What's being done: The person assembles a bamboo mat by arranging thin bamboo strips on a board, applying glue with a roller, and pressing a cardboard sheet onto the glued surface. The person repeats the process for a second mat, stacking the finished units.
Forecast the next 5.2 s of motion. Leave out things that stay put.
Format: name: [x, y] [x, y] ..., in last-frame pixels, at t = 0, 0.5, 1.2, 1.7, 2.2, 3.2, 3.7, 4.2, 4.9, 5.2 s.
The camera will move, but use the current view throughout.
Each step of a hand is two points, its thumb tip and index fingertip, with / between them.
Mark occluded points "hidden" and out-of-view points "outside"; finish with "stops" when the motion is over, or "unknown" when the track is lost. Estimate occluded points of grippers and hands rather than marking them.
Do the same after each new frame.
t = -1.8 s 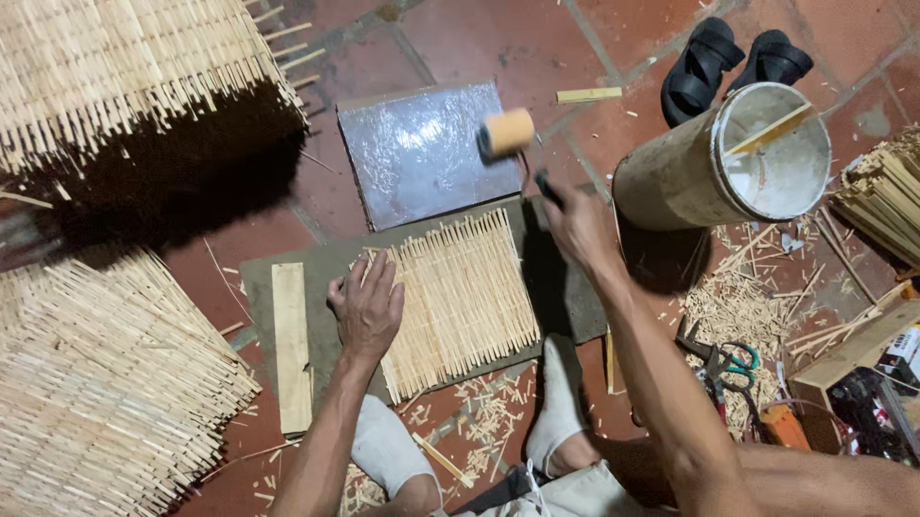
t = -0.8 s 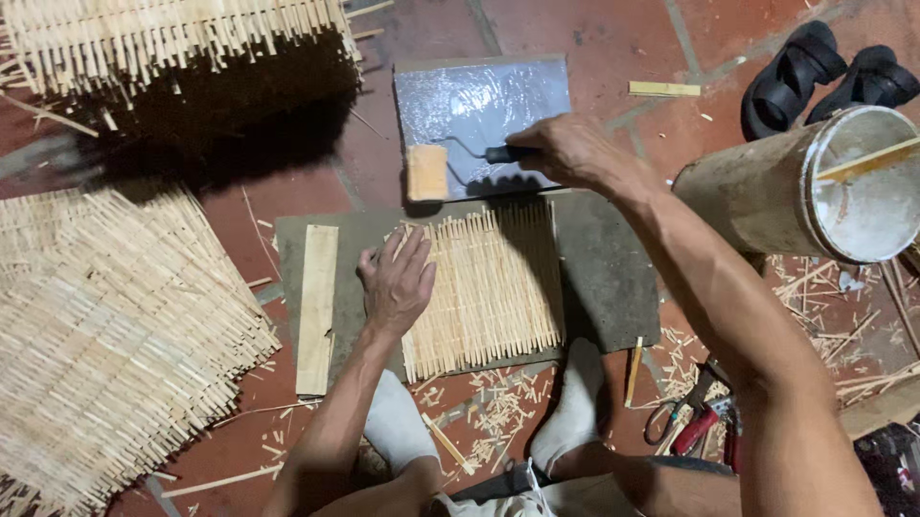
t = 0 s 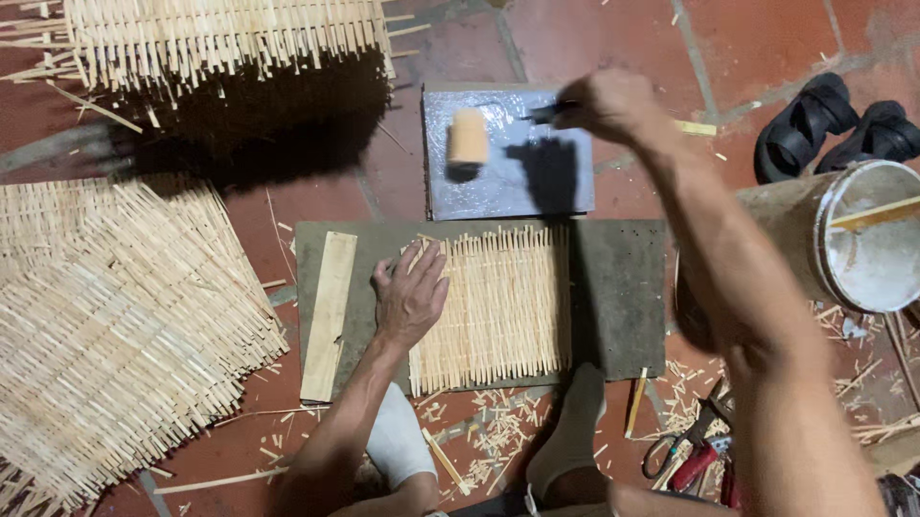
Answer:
orange glue roller with black handle: [470, 136] [465, 107] [630, 112] [448, 168] [655, 188] [852, 270] [847, 288] stops
left hand: [443, 282]/[440, 257] [444, 281]/[439, 256] [443, 285]/[440, 261] [443, 282]/[439, 258] [437, 283]/[435, 261] [400, 345]/[397, 317] [424, 370]/[407, 321] [427, 373]/[406, 322] [412, 162]/[406, 172] [423, 137]/[412, 167]
right hand: [554, 126]/[558, 105] [540, 84]/[543, 65] [718, 103]/[728, 87] [528, 150]/[531, 135] [766, 199]/[783, 181] [808, 399]/[820, 383] [572, 250]/[571, 234] [556, 262]/[567, 239] [603, 150]/[596, 137] [595, 158]/[580, 164]

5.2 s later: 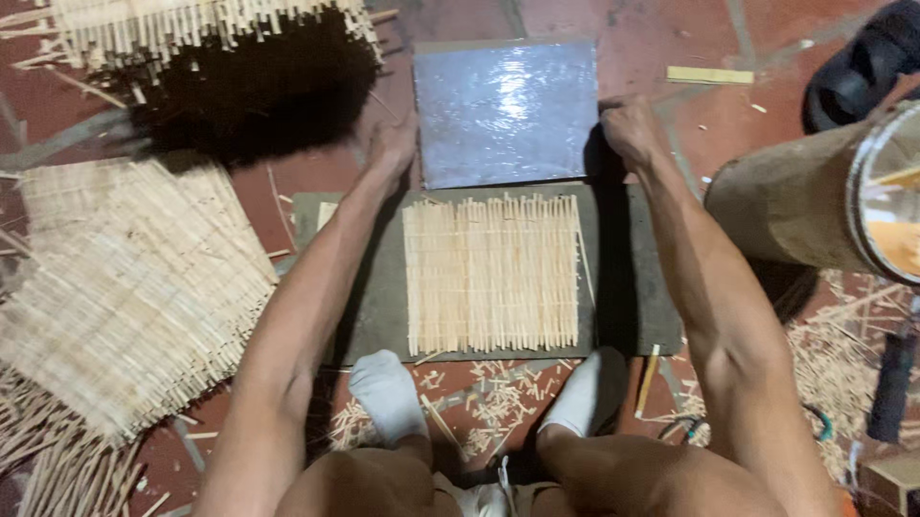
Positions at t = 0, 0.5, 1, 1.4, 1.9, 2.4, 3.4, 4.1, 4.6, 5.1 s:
rectangular cardboard sheet: [506, 115] [510, 110] [527, 96] [515, 109] [492, 213] [486, 303] [485, 285] stops
left hand: [421, 101]/[415, 135] [419, 82]/[418, 130] [384, 57]/[412, 110] [332, 81]/[388, 105] [380, 223]/[380, 214] [391, 306]/[393, 304] [398, 292]/[402, 289] [386, 280]/[391, 276] [389, 286]/[394, 283] [394, 283]/[400, 278]
right hand: [606, 112]/[590, 121] [609, 105]/[604, 119] [681, 121]/[650, 86] [670, 152]/[640, 112] [647, 264]/[634, 206] [608, 348]/[597, 293] [599, 324]/[589, 275] [602, 322]/[590, 264] stops

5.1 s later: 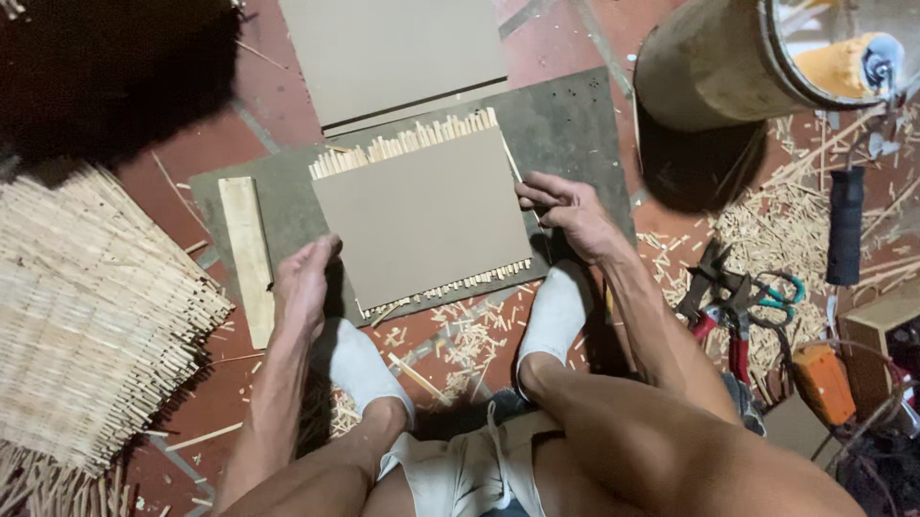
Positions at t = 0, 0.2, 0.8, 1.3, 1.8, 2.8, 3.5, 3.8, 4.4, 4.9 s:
rectangular cardboard sheet: [423, 217] [425, 216] [437, 204] [435, 196] [437, 194] [443, 194] [433, 211] stops
left hand: [327, 240]/[337, 236] [329, 240]/[340, 236] [336, 234]/[345, 221] [330, 228]/[338, 211] [349, 240]/[345, 209] [349, 240]/[354, 223] [360, 262]/[349, 229] [363, 257]/[347, 227] [368, 260]/[372, 234] [364, 259]/[369, 239]
right hand: [550, 223]/[530, 177] [551, 222]/[534, 174] [552, 207]/[537, 163] [556, 201]/[541, 160] [555, 206]/[540, 160] [565, 208]/[553, 165] [558, 224]/[545, 177] [556, 222]/[544, 176] [522, 179]/[529, 166] [518, 184]/[514, 174]

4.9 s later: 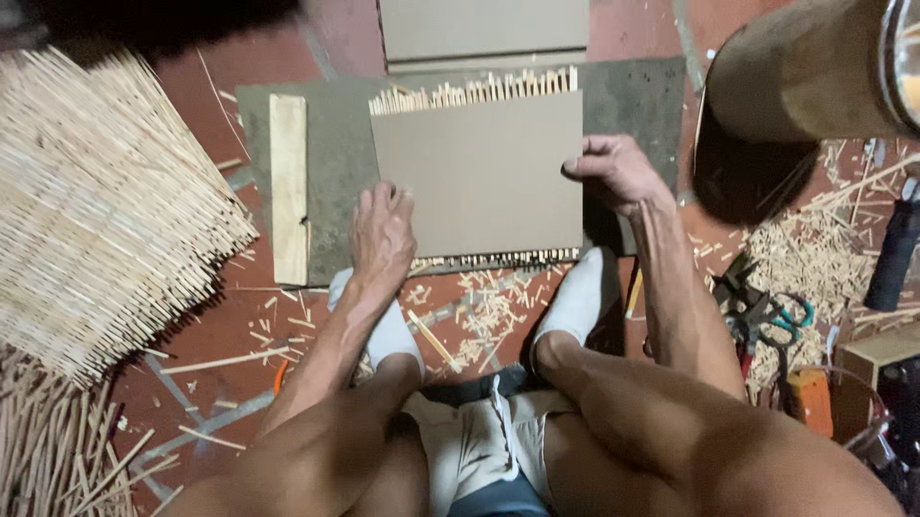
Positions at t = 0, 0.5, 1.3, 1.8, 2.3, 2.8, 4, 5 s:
woven bamboo mat: [476, 90] [433, 232] [470, 195] [466, 198] [472, 196] [477, 192] stops
left hand: [400, 216]/[408, 197] [339, 200]/[364, 181] [391, 197]/[383, 177] [386, 204]/[373, 182] [390, 201]/[383, 179] [393, 197]/[381, 180] [405, 189]/[426, 164] [480, 213]/[466, 168]
right hand: [568, 168]/[565, 157] [571, 273]/[554, 252] [574, 226]/[552, 209] [556, 189]/[565, 186] [559, 187]/[566, 184] [565, 182]/[574, 179] [561, 183]/[576, 157] [479, 210]/[498, 160]

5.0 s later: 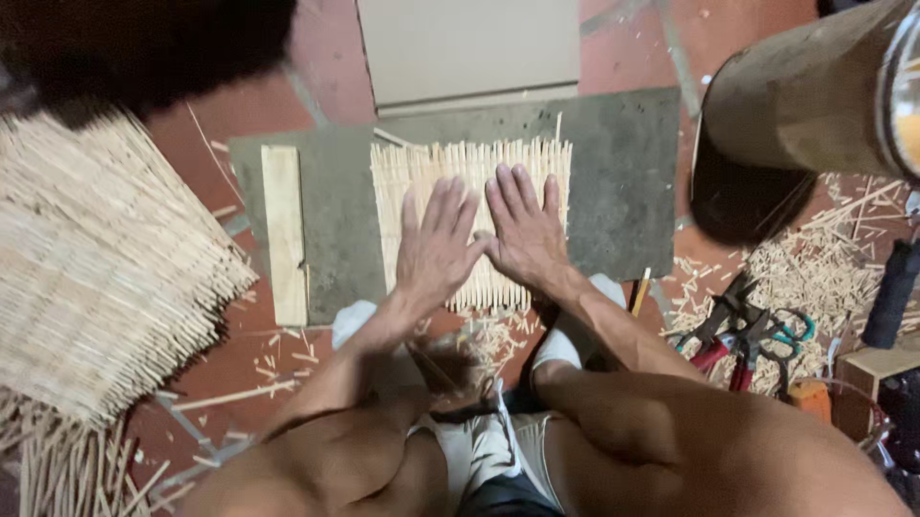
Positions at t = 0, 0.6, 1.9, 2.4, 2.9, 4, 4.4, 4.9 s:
left hand: [477, 239]/[461, 194] [476, 227]/[463, 178] [489, 246]/[463, 182] [490, 250]/[464, 184] [482, 238]/[463, 186] [457, 229]/[438, 171] [457, 233]/[437, 173] [429, 205]/[422, 163]
right hand: [476, 235]/[493, 184] [481, 210]/[494, 160] [576, 215]/[579, 203] [567, 207]/[602, 174] [491, 230]/[525, 181] [483, 233]/[514, 178] [582, 204]/[586, 191] [575, 197]/[578, 198]

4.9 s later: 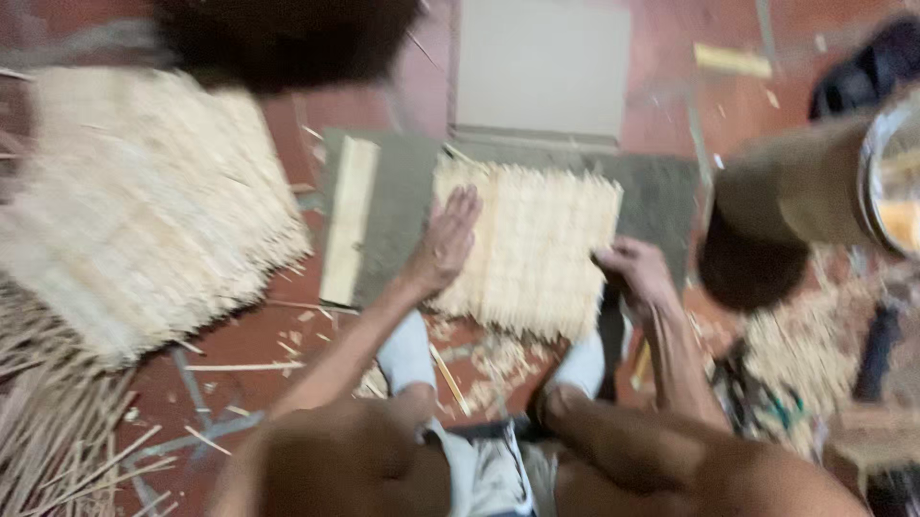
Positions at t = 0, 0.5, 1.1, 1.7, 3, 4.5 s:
woven bamboo mat: [525, 250] [477, 71] outside outside outside outside
left hand: [471, 235]/[473, 198] [350, 91]/[342, 72] outside outside outside [73, 304]/[79, 304]
right hand: [598, 255]/[600, 257] [632, 72]/[636, 88] outside outside outside [545, 307]/[546, 290]

